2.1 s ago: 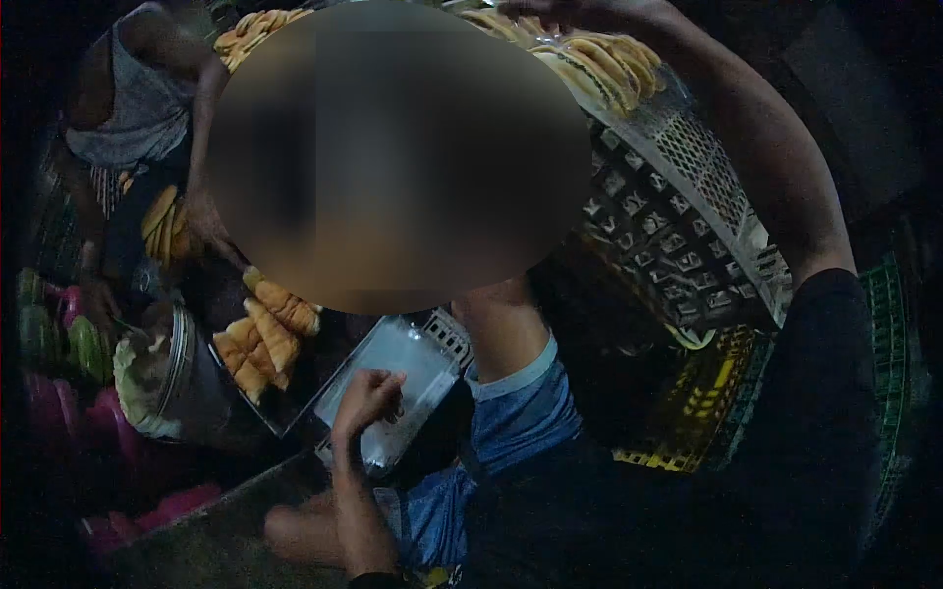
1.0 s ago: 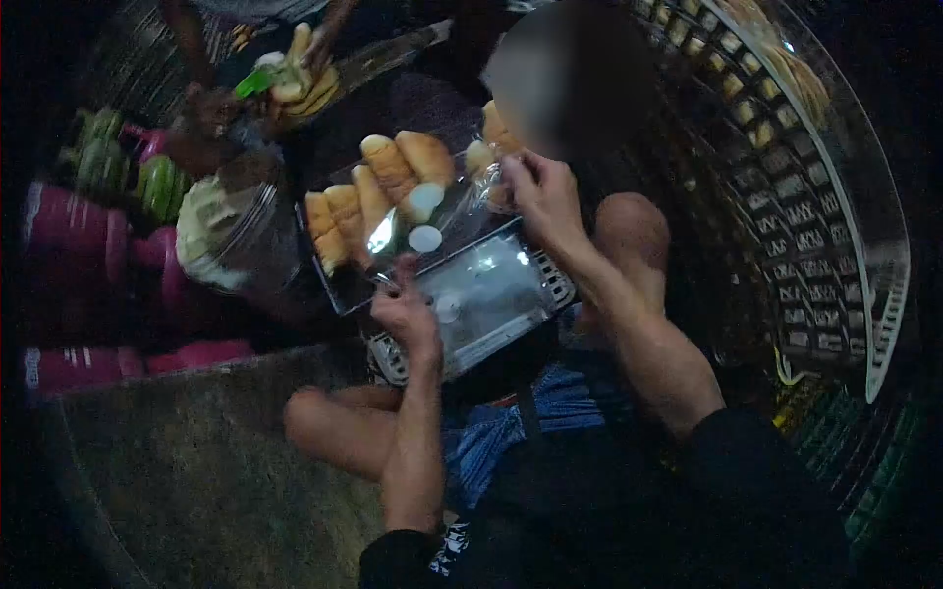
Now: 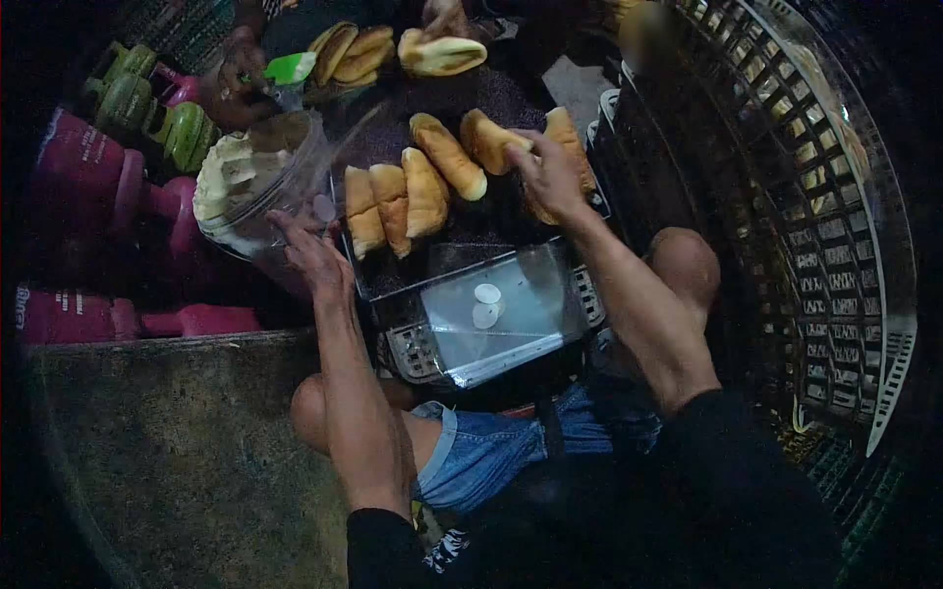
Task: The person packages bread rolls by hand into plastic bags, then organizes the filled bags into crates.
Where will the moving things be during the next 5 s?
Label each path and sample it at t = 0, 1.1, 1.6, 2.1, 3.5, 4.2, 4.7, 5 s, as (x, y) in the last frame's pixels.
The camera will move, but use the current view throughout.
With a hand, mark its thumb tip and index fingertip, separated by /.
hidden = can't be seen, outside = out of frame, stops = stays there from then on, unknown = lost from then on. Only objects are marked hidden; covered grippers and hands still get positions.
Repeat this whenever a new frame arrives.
clear plastic bag: (336, 180) (387, 175) hidden hidden hidden hidden hidden hidden
filled bread roll: (492, 143) (399, 103) hidden hidden hidden hidden hidden hidden
clear plastic bag: hidden hidden (525, 317) (542, 225) (421, 187) hidden hidden hidden
filled bread roll: hidden hidden (487, 155) (487, 155) (410, 166) hidden hidden hidden
clear plastic bag: hidden hidden hidden hidden hidden (521, 309) (511, 213) (343, 199)
left hand: (267, 216)/(294, 204) (404, 254)/(462, 222) (538, 320)/(509, 331) (456, 201)/(474, 197) (365, 206)/(388, 174) (538, 319)/(511, 315) (446, 217)/(477, 225) (311, 213)/(332, 208)
right hand: (509, 152)/(514, 134) (515, 277)/(496, 166) (834, 258)/(850, 179) (587, 255)/(577, 266) (464, 221)/(477, 153) (884, 266)/(883, 232) (568, 230)/(566, 237) (495, 192)/(504, 175)

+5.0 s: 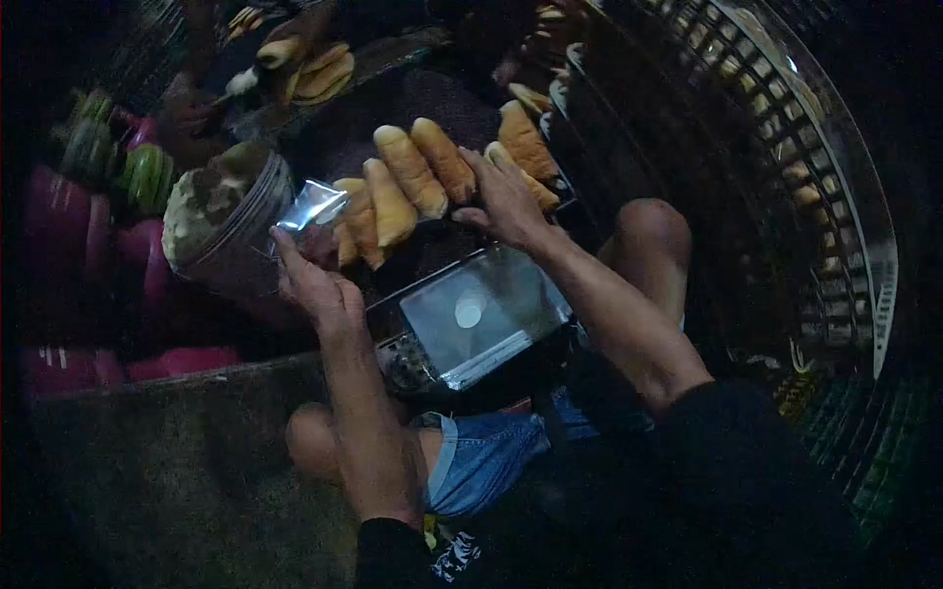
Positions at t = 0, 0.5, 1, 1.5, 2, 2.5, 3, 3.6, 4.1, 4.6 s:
clear plastic bag: (312, 214) (389, 199) (368, 178) (900, 157) hidden hidden hidden hidden hidden hidden
filled bread roll: (443, 161) (520, 152) (366, 170) (891, 139) hidden hidden hidden hidden hidden hidden
clear plastic bag: hidden hidden hidden (505, 306) (469, 259) (364, 220) (388, 214) (357, 220) (845, 156) hidden
filled bread roll: hidden hidden hidden (444, 155) (444, 155) (444, 155) (537, 173) (361, 194) (846, 153) hidden
clear plastic bag: hidden hidden hidden hidden hidden hidden hidden hidden (501, 298) (415, 209)
filled bread roll: hidden hidden hidden hidden hidden hidden hidden hidden (426, 95) (444, 113)
left hand: (283, 231)/(302, 225) (309, 220)/(329, 208) (332, 214)/(360, 194) (519, 297)/(488, 310) (502, 256)/(499, 281) (266, 225)/(279, 224) (281, 227)/(309, 208) (344, 222)/(358, 191) (519, 306)/(484, 309) (417, 213)/(453, 220)
right hand: (462, 187)/(468, 170) (595, 129)/(574, 131) (432, 209)/(433, 165) (878, 176)/(867, 126) (493, 244)/(494, 225) (459, 189)/(458, 155) (605, 140)/(577, 117) (377, 212)/(332, 127) (849, 175)/(842, 146) (440, 191)/(441, 181)

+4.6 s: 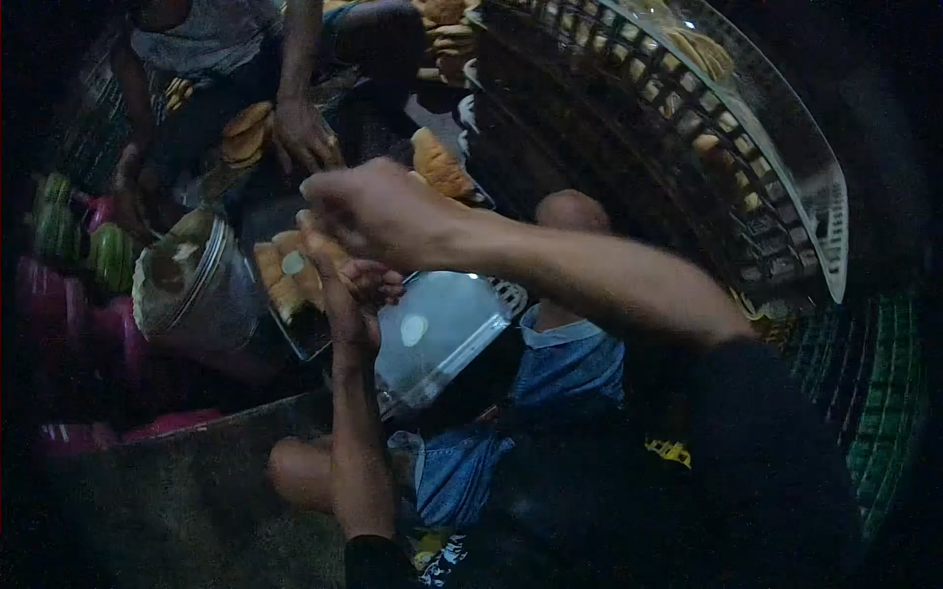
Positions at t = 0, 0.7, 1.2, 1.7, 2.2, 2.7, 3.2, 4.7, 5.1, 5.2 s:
clear plastic bag: (324, 250) (283, 261) (338, 202) (255, 221) hidden hidden hidden hidden hidden hidden
filled bread roll: (355, 155) (384, 177) (357, 198) (248, 195) hidden hidden hidden hidden hidden hidden
clear plastic bag: hidden hidden hidden hidden (440, 318) (349, 223) (269, 251) (303, 202) (759, 23) (771, 76)
filled bread roll: hidden hidden hidden hidden (335, 141) (335, 141) (361, 190) (304, 198) (757, 18) (773, 73)
left hand: (331, 253)/(366, 252) (209, 294)/(244, 272) (271, 255)/(277, 227) (268, 271)/(291, 243) (456, 323)/(434, 334) (303, 247)/(344, 252) (215, 299)/(246, 283) (263, 256)/(289, 229) (478, 327)/(438, 331) (472, 327)/(437, 332)
right hand: (332, 231)/(335, 222) (408, 175)/(407, 157) (406, 162)/(397, 158) (325, 235)/(272, 191) (766, 105)/(760, 86) (366, 203)/(368, 202) (382, 205)/(390, 186) (301, 226)/(275, 146) (778, 46)/(785, 31) (770, 71)/(775, 58)

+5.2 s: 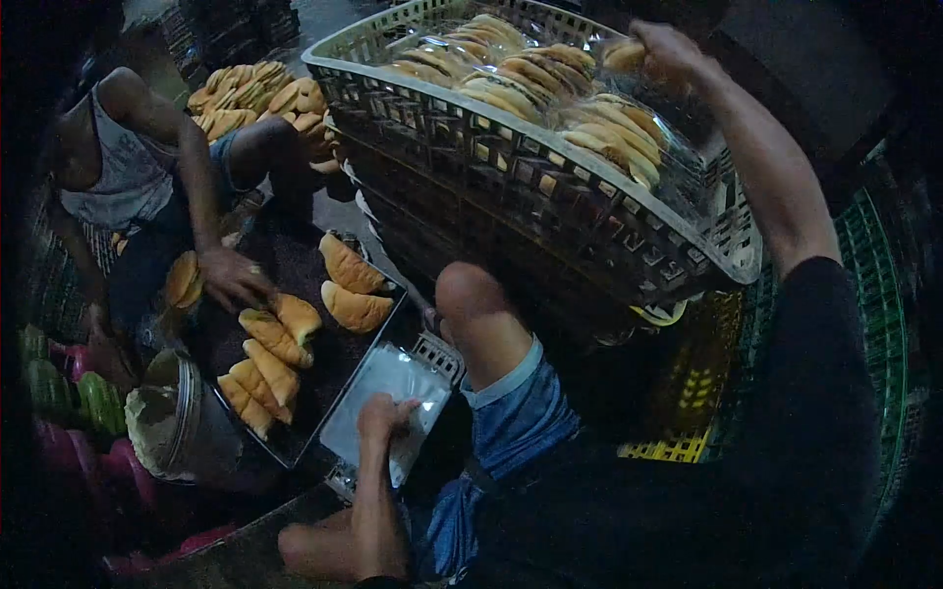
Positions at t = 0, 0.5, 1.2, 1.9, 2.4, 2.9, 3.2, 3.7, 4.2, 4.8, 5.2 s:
clear plastic bag: (389, 405) (264, 404) (235, 402) (245, 365) hidden hidden hidden hidden hidden hidden hidden
filled bread roll: (296, 315) (296, 315) (289, 311) (240, 364) hidden hidden hidden hidden hidden hidden hidden
clear plastic bag: hidden hidden hidden hidden hidden (387, 382) (273, 373) (222, 396) (258, 361) (242, 373) (717, 132)
filled bread roll: hidden hidden hidden hidden hidden (269, 274) (271, 295) (272, 313) (284, 309) (590, 168) (717, 133)
left hand: (418, 404)/(391, 417) (285, 388)/(299, 376) (199, 444)/(205, 430) (221, 408)/(233, 377) (322, 382)/(322, 376) (362, 373)/(372, 394) (251, 389)/(285, 377) (190, 428)/(203, 417) (211, 404)/(212, 381) (235, 409)/(233, 391) (403, 405)/(376, 419)
right hand: (621, 55)/(625, 37) (252, 398)/(254, 369) (305, 316)/(309, 296) (262, 351)/(257, 318) (312, 145)/(266, 103) (326, 179)/(313, 164) (262, 362)/(266, 353) (294, 327)/(295, 307) (314, 256)/(318, 267) (264, 408)/(204, 372) (693, 99)/(696, 71)

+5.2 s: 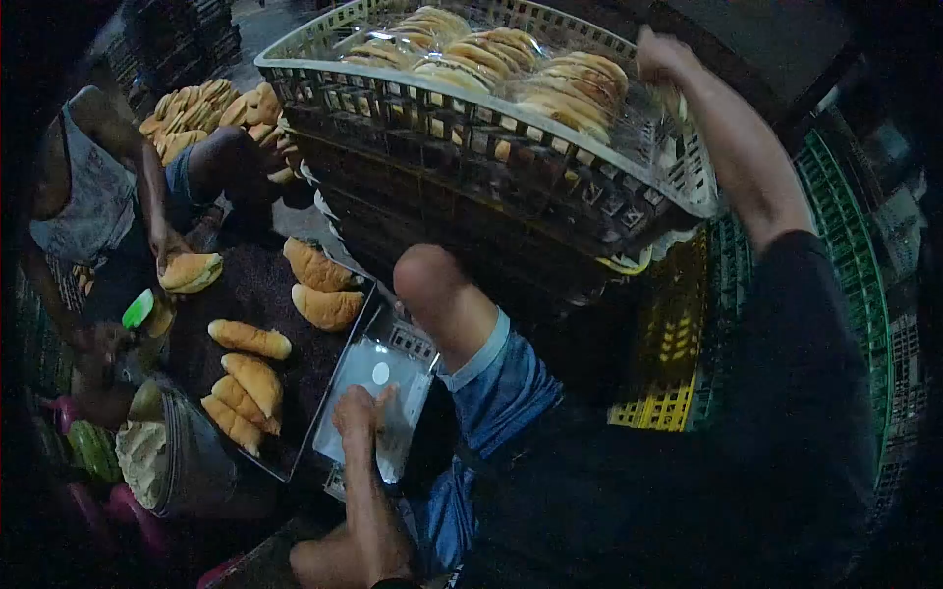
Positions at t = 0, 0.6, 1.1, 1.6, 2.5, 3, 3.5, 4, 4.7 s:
clear plastic bag: (376, 398) (336, 363) (291, 342) (219, 420) (235, 376) (647, 67) hidden hidden hidden
filled bread roll: hidden (223, 286) (223, 286) (253, 313) (233, 387) (647, 59) hidden hidden hidden
clear plastic bag: hidden hidden hidden hidden hidden (381, 397) (267, 390) (207, 408) (224, 416)
left hand: (391, 392)/(367, 412) (331, 389)/(339, 413) (226, 376)/(250, 356) (189, 466)/(200, 454) (223, 428)/(228, 399) (394, 387)/(368, 401) (294, 388)/(311, 385) (184, 455)/(198, 440) (191, 463)/(195, 448)
right hand: (634, 63)/(635, 37) (468, 29)/outside (314, 296)/(314, 311) (276, 316)/(274, 303) (250, 406)/(205, 366) (636, 35)/(640, 11) (277, 372)/(270, 352) (277, 327)/(273, 310) (276, 287)/(273, 268)

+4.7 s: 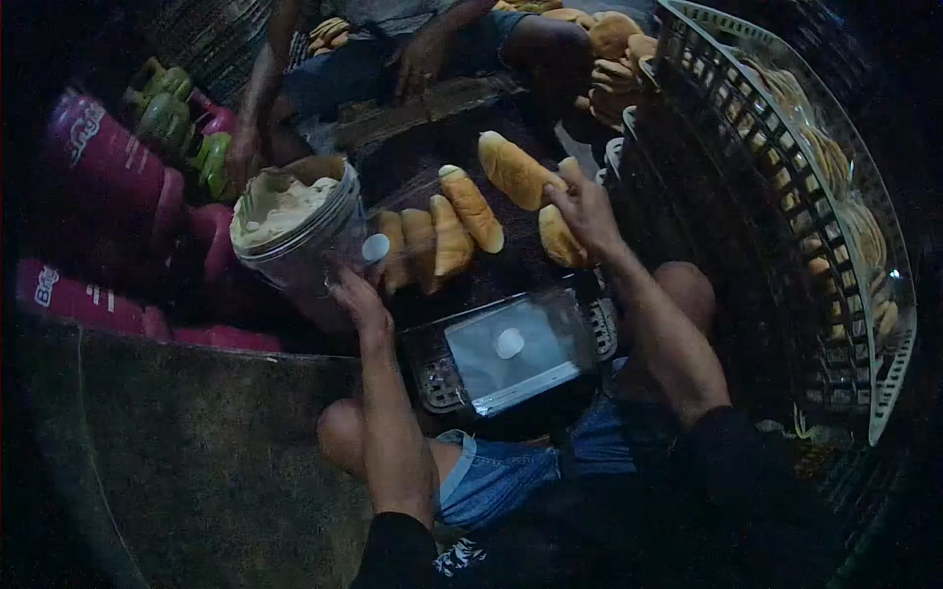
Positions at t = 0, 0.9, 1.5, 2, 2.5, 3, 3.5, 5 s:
clear plastic bag: (398, 243) (496, 220) (443, 203) (884, 312) hidden hidden hidden hidden
filled bread roll: (519, 171) (547, 232) (494, 284) (882, 337) hidden hidden hidden hidden
clear plastic bag: hidden hidden hidden (538, 345) (560, 321) (523, 285) (513, 273) (476, 199)
left hand: (328, 253)/(340, 243) (400, 240)/(404, 213) (378, 256)/(393, 222) (556, 355)/(524, 343) (551, 319)/(530, 341) (541, 305)/(538, 332) (471, 301)/(462, 320) (391, 202)/(404, 197)
right hand: (549, 190)/(554, 172) (592, 175)/(578, 153) (502, 240)/(488, 149) (866, 311)/(894, 299) (749, 197)/(778, 148) (547, 283)/(555, 270) (590, 178)/(578, 184) (531, 220)/(528, 221)

